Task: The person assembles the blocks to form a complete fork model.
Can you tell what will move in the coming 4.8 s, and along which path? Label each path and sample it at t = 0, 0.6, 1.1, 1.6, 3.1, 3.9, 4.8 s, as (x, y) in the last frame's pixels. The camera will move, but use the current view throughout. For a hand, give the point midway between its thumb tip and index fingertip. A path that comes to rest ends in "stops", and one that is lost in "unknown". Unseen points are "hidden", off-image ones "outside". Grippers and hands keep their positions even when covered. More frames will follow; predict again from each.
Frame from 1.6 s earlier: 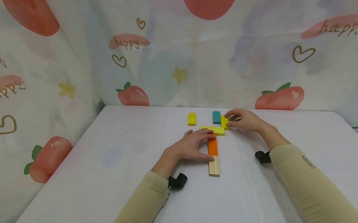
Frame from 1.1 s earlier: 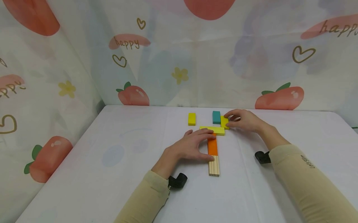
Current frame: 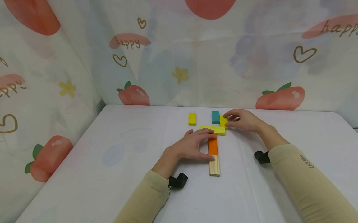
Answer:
right hand: (230, 121) (230, 118) (227, 115) (222, 115) (220, 117) (218, 119) (217, 120)

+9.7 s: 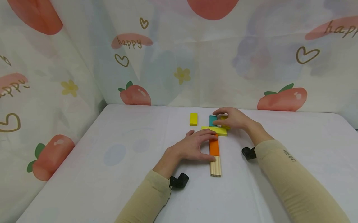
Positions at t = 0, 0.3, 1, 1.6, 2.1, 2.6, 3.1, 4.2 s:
left hand: (223, 148) (222, 147) (219, 140) (214, 131) (210, 126) (206, 122) (203, 120) (201, 120)
right hand: (219, 119) (222, 118) (224, 119) (224, 122) (222, 126) (221, 129) (219, 131) (219, 132)

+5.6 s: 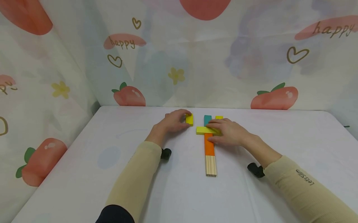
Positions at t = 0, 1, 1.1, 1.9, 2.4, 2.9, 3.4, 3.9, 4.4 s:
short yellow block: (190, 120) (194, 120) stops

